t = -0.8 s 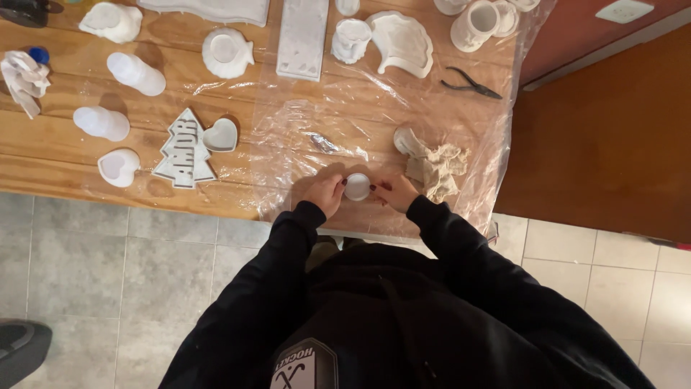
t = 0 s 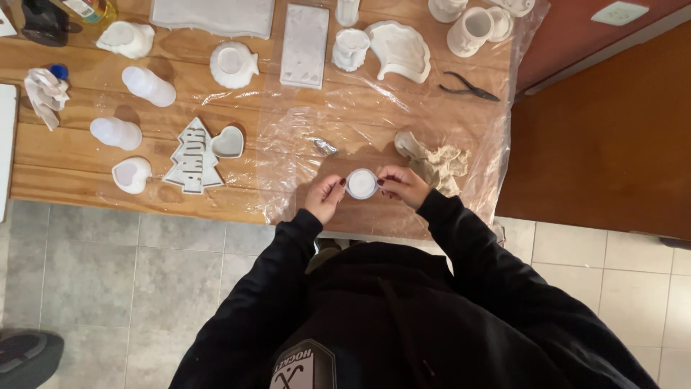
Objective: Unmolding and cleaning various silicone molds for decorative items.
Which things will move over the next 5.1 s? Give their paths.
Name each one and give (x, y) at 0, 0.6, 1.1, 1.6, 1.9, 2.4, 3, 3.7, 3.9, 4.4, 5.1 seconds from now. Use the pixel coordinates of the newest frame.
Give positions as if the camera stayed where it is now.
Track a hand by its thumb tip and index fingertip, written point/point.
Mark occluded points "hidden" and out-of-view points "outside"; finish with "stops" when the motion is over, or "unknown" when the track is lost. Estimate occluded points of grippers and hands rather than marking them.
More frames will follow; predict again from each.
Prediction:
small round silicone mold with white cast inside: (362, 184) (364, 194) (363, 192) (366, 189) (366, 190) (367, 191) (369, 188) (364, 125) (364, 115) (359, 105) (360, 110)
left hand: (343, 183)/(343, 191) (355, 208)/(361, 213) (350, 186)/(345, 192) (351, 186)/(349, 193) (353, 190)/(354, 195) (356, 204)/(357, 209) (359, 182)/(354, 187) (345, 127)/(343, 140) (349, 121)/(338, 110) (333, 109)/(333, 94) (326, 109)/(333, 104)
right hand: (379, 183)/(381, 185) (376, 181)/(374, 182) (374, 191)/(379, 199) (381, 188)/(381, 190) (380, 188)/(380, 191) (382, 180)/(379, 181) (381, 190)/(383, 194) (384, 130)/(385, 126) (385, 122)/(388, 119) (393, 108)/(389, 100) (402, 97)/(391, 95)

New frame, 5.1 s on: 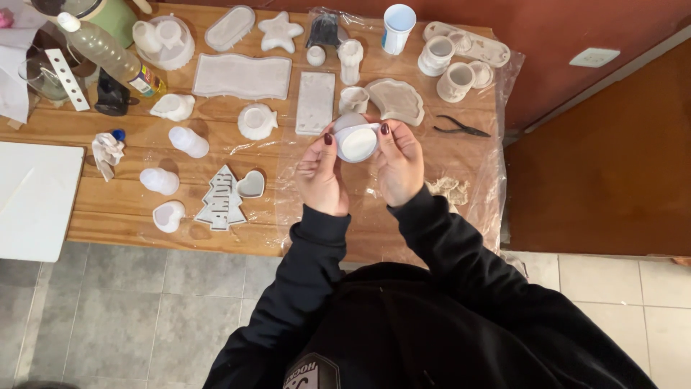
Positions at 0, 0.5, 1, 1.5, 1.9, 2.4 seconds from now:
small round silicone mold with white cast inside: (355, 139) (351, 141) (359, 143) (351, 130) (346, 132) (343, 130)
left hand: (327, 141)/(333, 137) (322, 139)/(328, 128) (365, 161)/(345, 108) (363, 141)/(339, 106) (353, 135)/(342, 110) (353, 135)/(332, 106)
right hand: (389, 127)/(379, 125) (381, 127)/(376, 128) (377, 131)/(365, 134) (377, 118)/(377, 110) (366, 136)/(367, 118) (362, 138)/(365, 124)

